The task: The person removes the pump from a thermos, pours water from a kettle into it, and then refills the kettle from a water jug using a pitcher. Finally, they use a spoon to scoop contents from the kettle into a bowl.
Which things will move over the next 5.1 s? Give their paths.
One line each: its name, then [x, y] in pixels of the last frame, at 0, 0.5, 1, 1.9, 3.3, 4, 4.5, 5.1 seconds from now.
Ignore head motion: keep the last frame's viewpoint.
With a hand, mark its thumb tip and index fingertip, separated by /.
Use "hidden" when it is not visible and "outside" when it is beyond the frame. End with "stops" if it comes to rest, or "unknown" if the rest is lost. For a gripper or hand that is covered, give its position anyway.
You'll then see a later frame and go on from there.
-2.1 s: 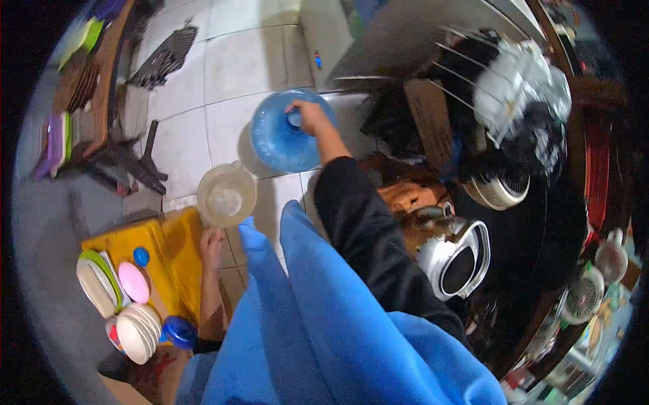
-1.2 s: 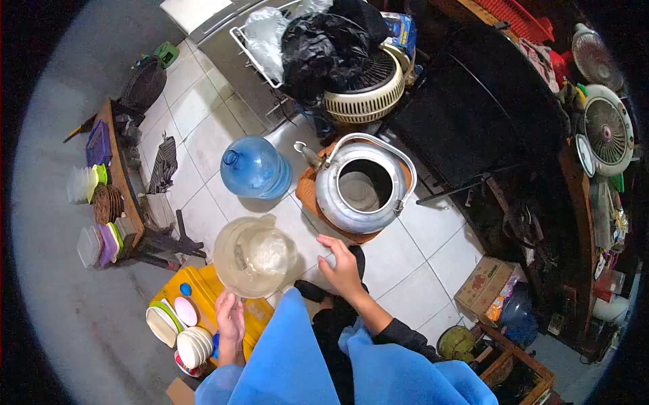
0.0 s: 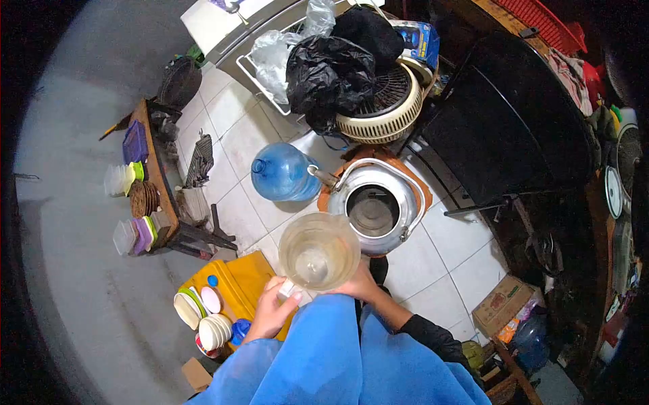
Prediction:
translucent plastic pitcher: [318, 252] [338, 256] [345, 254] [340, 252] [345, 256] [338, 266] [341, 263] [341, 268]
left hand: [295, 291]/[295, 288] [309, 298]/[310, 287] [314, 283]/[322, 268] [320, 274]/[325, 264] [325, 263]/[321, 265] [321, 263]/[315, 269] [325, 256]/[320, 261] [327, 250]/[318, 259]
right hand: [324, 293]/[338, 238] [331, 293]/[359, 245] [333, 290]/[362, 244] [330, 285]/[356, 243] [321, 286]/[342, 250] [316, 292]/[334, 259] stops

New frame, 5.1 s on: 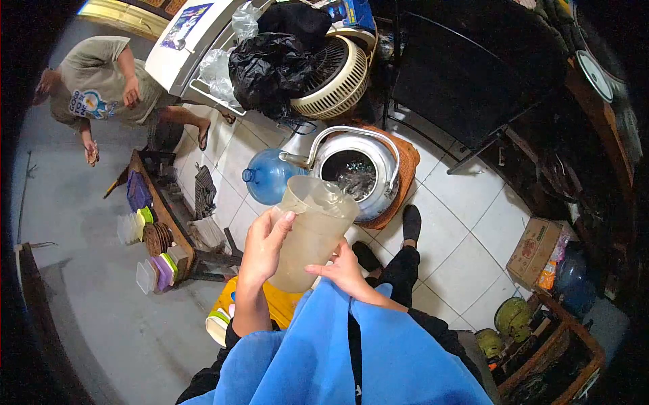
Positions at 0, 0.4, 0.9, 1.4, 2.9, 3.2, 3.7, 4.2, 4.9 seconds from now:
translucent plastic pitcher: [312, 231] [310, 231] [312, 228] [317, 224] [298, 239] [301, 240] [302, 237] [306, 221] [306, 217]
left hand: [290, 214]/[289, 228] [290, 207]/[288, 223] [293, 201]/[287, 219] [290, 212]/[288, 227] [271, 277]/[276, 274] [275, 277]/[278, 277] [277, 274]/[281, 276] [283, 245]/[283, 238] [295, 197]/[288, 203]
right hand: [308, 268]/[325, 233] [305, 266]/[323, 236] [301, 264]/[321, 232] [304, 264]/[326, 224] [308, 279]/[323, 236] [307, 279]/[324, 233] [311, 277]/[329, 232] [315, 266]/[337, 219] [309, 253]/[324, 224]

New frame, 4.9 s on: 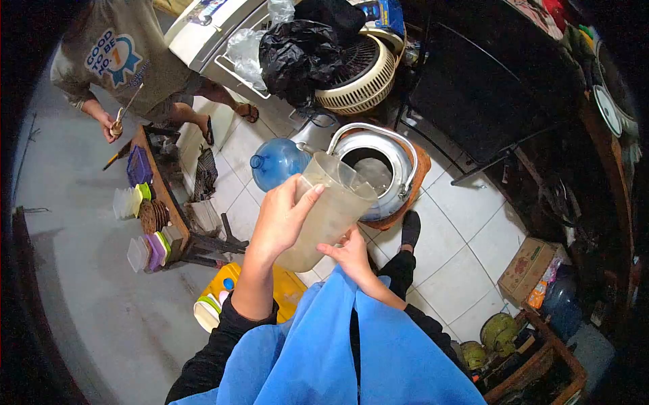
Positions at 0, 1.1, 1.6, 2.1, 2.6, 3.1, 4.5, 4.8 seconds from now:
translucent plastic pitcher: [327, 209] [318, 210] [292, 205] [290, 197] [287, 198] [275, 196] stops
left hand: [319, 187]/[308, 192] [282, 203]/[286, 212] [234, 222]/[243, 235] [227, 218]/[239, 233] [229, 225]/[240, 237] [222, 232]/[233, 243] [219, 229]/[232, 238] [222, 230]/[234, 237]
right hand: [318, 246]/[335, 218] [311, 250]/[343, 214] [410, 170]/[420, 163] [404, 170]/[411, 162] [399, 168]/[405, 163] [401, 157]/[406, 161] [408, 146]/[406, 152] [407, 147]/[407, 154]

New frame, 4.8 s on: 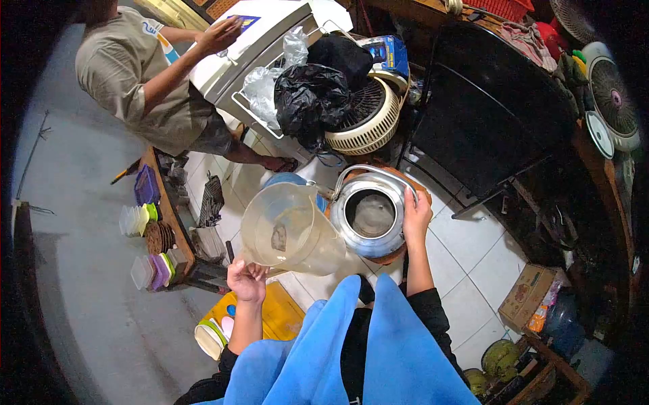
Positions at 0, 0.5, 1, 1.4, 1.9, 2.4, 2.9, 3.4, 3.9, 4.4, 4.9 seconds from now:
translucent plastic pitcher: [291, 230] [275, 234] [251, 258] [275, 272] outside outside [329, 369] [270, 307] [269, 299] [278, 291] [364, 260]
metal kettle: [370, 214] [364, 214] [365, 224] [407, 322] outside outside [481, 374] [393, 232] [350, 224] [377, 214] [377, 222]
left hand: [237, 261]/[248, 268] [226, 268]/[237, 275] [213, 299]/[221, 302] [211, 305]/[228, 295] outside outside [268, 404]/[278, 383] [240, 363]/[249, 359] [241, 354]/[249, 326] [244, 350]/[255, 324] [264, 314]/[291, 281]
right hand: [410, 188]/[410, 195] [371, 214]/[381, 211] [369, 219]/[378, 221] [457, 316]/[452, 329] unknown

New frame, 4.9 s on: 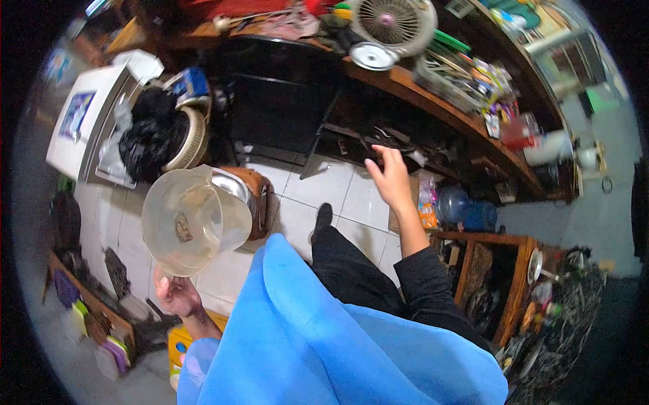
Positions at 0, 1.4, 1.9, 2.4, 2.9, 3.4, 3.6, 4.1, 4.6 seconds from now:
translucent plastic pitcher: [194, 222] [246, 255] [202, 279] [237, 324] [207, 317] [214, 318] [222, 337] [217, 359] [203, 360]
metal spoon: hidden [78, 127] [73, 139] [80, 142] [59, 145] [110, 220] [148, 292] [204, 378] [183, 372]
left hand: [162, 277]/[165, 252] [273, 318]/[277, 307] [231, 321]/[225, 313] [277, 343]/[280, 325] [240, 349]/[244, 327] [220, 339]/[221, 329] [230, 350]/[230, 341] [226, 363]/[224, 357] [211, 361]/[209, 358]
right hand: [364, 157]/[371, 144] [225, 104]/[223, 103] [93, 139]/[94, 141] [91, 147]/[95, 151] [79, 140]/[80, 146] [148, 178]/[156, 180] [179, 227]/[187, 229] [221, 321]/[225, 322] [203, 329]/[206, 330]

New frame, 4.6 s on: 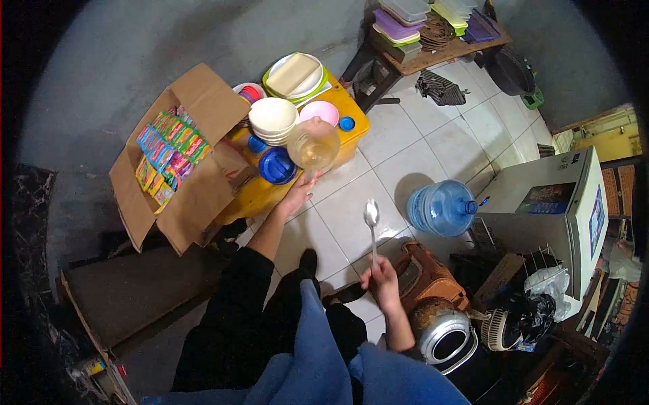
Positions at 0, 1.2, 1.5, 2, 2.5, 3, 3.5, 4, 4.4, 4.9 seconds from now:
translucent plastic pitcher: [313, 145] [314, 147] [304, 149] [304, 136] stops
metal spoon: [373, 231] [348, 86] [373, 81] [420, 108] [514, 283] [495, 389] [492, 366] [482, 367] [485, 366] [468, 359]
pink bowl: [319, 115] [328, 109] [348, 104] [380, 127] [418, 244] [444, 305] [454, 309] [437, 371] [406, 371] [348, 327]
left hand: [313, 179]/[316, 171] [303, 167]/[302, 161] [294, 170]/[295, 162] [286, 154]/[277, 148] [403, 240]/[407, 227] [442, 305]/[441, 295] [461, 315]/[458, 307] [460, 363]/[451, 371] [435, 363]/[418, 373] [375, 313]/[365, 313]
right hand: [377, 262]/[371, 259] [347, 116]/[353, 118] [363, 116]/[370, 122] [395, 144]/[402, 158] [450, 287]/[442, 294] [463, 389]/[464, 386] [455, 367]/[457, 366] [452, 368]/[453, 367] [455, 369]/[456, 368] [445, 359]/[444, 360]

